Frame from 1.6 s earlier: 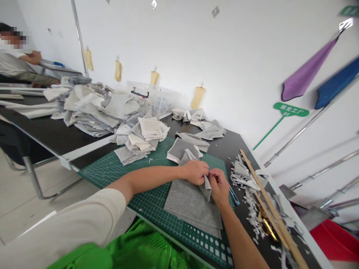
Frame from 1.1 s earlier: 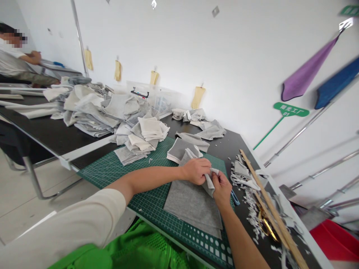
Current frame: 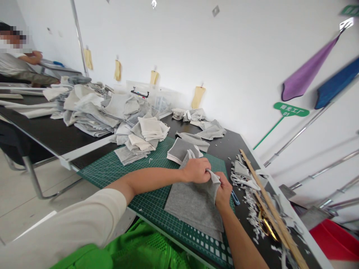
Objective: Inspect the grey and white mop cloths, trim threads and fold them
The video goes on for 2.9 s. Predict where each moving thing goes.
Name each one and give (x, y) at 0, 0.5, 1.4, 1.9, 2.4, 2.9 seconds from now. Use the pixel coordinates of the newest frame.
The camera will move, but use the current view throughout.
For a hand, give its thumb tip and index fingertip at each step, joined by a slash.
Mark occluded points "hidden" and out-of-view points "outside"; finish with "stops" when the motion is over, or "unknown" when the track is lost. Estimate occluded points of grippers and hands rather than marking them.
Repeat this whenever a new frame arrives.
grey and white mop cloth: (195, 202) (194, 201) (203, 200) (206, 182) (220, 183) (232, 192)
left hand: (208, 172)/(208, 172) (208, 171)/(207, 170) (188, 168)/(187, 166) (191, 153)/(189, 153) (186, 151)/(192, 155) (185, 161)/(182, 162)
right hand: (214, 177)/(212, 180) (212, 178)/(210, 180) (226, 174)/(223, 171) (241, 172)/(238, 167) (267, 169)/(265, 163) (284, 161)/(280, 157)

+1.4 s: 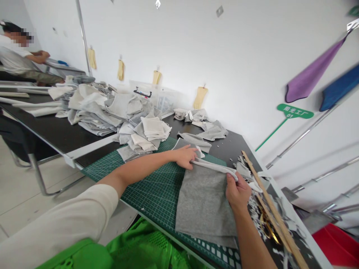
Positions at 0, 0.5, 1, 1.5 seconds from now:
grey and white mop cloth: (205, 200) (209, 182) (223, 184) (235, 194)
left hand: (190, 168)/(189, 167) (194, 153)/(192, 153) (189, 152)/(195, 155) (187, 161)/(185, 162)
right hand: (228, 175)/(225, 173) (243, 173)/(241, 168) (270, 171)/(269, 165) (289, 164)/(284, 160)

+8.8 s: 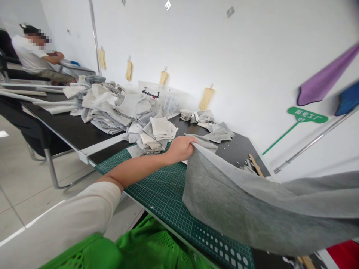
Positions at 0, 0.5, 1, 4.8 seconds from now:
grey and white mop cloth: (261, 205) (253, 207) (213, 218) (203, 200)
left hand: (191, 145)/(197, 146) (199, 159)/(208, 153) (209, 192)/(218, 157) (160, 179)/(162, 184)

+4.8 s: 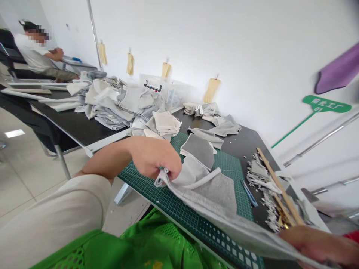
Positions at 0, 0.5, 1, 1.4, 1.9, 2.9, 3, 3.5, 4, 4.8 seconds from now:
grey and white mop cloth: (212, 200) (199, 221) (196, 219) (195, 221) (196, 221) (191, 210) (191, 210) (194, 217) (183, 217) (182, 217)
left hand: (164, 176)/(166, 183) (151, 207)/(154, 218) (153, 225)/(155, 232) (149, 232)/(155, 224) (155, 236)/(158, 224) (158, 229)/(156, 216) (156, 231)/(157, 217) (164, 239)/(170, 231) (193, 178)/(192, 169) (194, 183)/(192, 179)

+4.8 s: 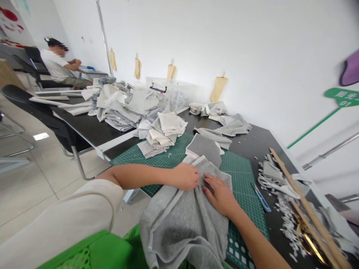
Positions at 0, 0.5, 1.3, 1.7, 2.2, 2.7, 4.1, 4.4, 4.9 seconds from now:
grey and white mop cloth: (186, 218) (187, 214) (188, 214) (185, 213) (190, 210) (225, 185) (215, 188) (218, 172) (214, 185)
right hand: (206, 188)/(203, 181) (210, 187)/(208, 182) (222, 183)/(227, 191) (222, 183)/(230, 197) (229, 177)/(222, 181) (283, 143)/(281, 139) (247, 217)/(228, 204) (248, 168)/(248, 169) (244, 215)/(226, 199)

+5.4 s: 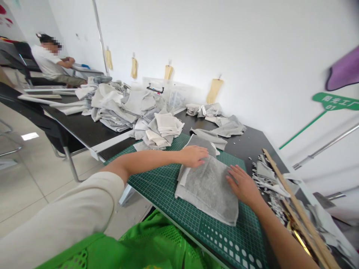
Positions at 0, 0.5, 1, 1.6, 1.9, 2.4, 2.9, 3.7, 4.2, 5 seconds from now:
grey and white mop cloth: (209, 188) (206, 194) (213, 183) (211, 203) (205, 203) (204, 198) (201, 199) (190, 191) (195, 190) (208, 200)
left hand: (203, 162)/(208, 158) (196, 162)/(198, 158) (203, 154)/(204, 151) (183, 208)/(182, 196) (201, 196)/(211, 187) (201, 203)/(207, 184) (199, 192)/(196, 173) (180, 183)/(178, 173) (191, 172)/(199, 168) (221, 184)/(220, 177)
right hand: (228, 179)/(227, 172) (223, 178)/(227, 181) (239, 175)/(241, 175) (237, 247)/(231, 232) (211, 218)/(212, 194) (203, 215)/(206, 191) (201, 216)/(204, 191) (205, 214)/(204, 193) (204, 213)/(204, 193) (210, 217)/(208, 209)

